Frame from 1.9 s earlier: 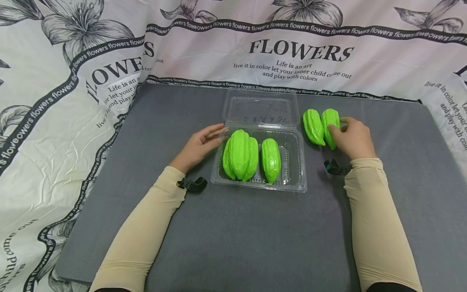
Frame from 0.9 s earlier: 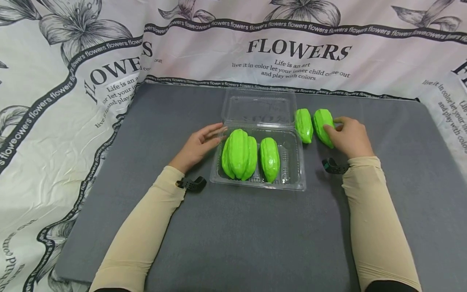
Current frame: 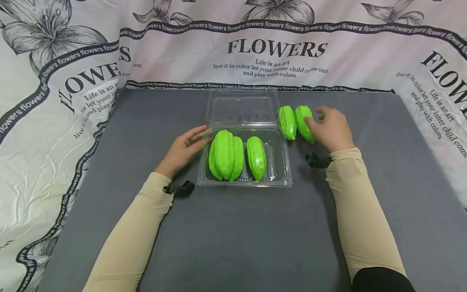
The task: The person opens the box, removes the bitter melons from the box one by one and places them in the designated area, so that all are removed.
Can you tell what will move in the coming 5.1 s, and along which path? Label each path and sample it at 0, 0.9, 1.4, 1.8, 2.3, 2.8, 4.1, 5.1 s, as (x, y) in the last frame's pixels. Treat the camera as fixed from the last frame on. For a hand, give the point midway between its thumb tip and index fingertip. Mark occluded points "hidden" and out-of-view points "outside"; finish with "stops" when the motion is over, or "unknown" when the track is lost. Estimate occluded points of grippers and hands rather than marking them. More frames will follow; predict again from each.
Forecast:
green bitter melon: (256, 158) (256, 158) (256, 158) (256, 158) (255, 157) (255, 158) (279, 135) (323, 118)
right hand: (312, 113) (282, 120) (267, 132) (259, 142) (256, 148) (256, 151) (281, 126) (329, 107)

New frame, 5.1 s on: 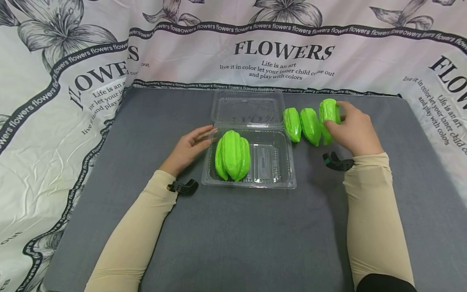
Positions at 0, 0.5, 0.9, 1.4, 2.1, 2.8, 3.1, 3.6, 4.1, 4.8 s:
green bitter melon: (232, 154) (232, 154) (232, 154) (232, 154) (232, 154) (232, 154) (232, 154) (231, 154) (230, 152) (242, 148)
right hand: (335, 110) (337, 117) (334, 118) (333, 117) (306, 115) (270, 127) (257, 134) (241, 151) (237, 155) (247, 157)

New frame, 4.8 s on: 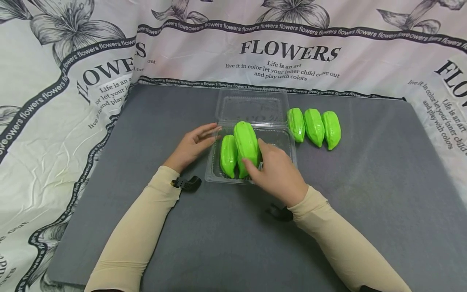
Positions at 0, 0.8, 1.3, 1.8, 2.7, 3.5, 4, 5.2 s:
green bitter melon: (247, 147) (289, 145) (314, 154) (313, 165) (301, 166) (299, 172) stops
right hand: (252, 155) (293, 162) (314, 170) (315, 182) (309, 176) (305, 154) (276, 146) (250, 154)

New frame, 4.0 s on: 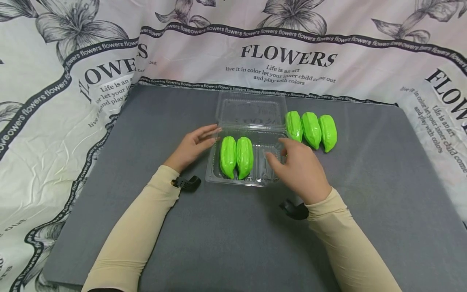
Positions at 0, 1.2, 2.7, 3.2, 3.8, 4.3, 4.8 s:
green bitter melon: (245, 157) (245, 157) (298, 152) (319, 153) (322, 161) (317, 164) (318, 164)
right hand: (275, 147) (250, 154) (303, 153) (327, 148) (328, 156) (323, 158) (321, 153)

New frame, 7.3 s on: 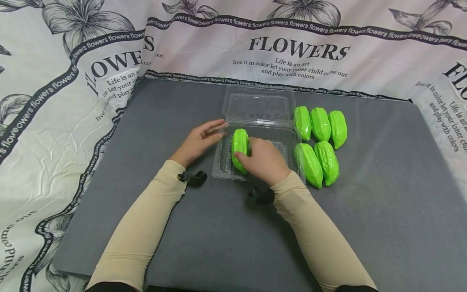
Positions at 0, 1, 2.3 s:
green bitter melon: (240, 150) (286, 147) (353, 157)
right hand: (244, 155) (290, 143) (359, 153)

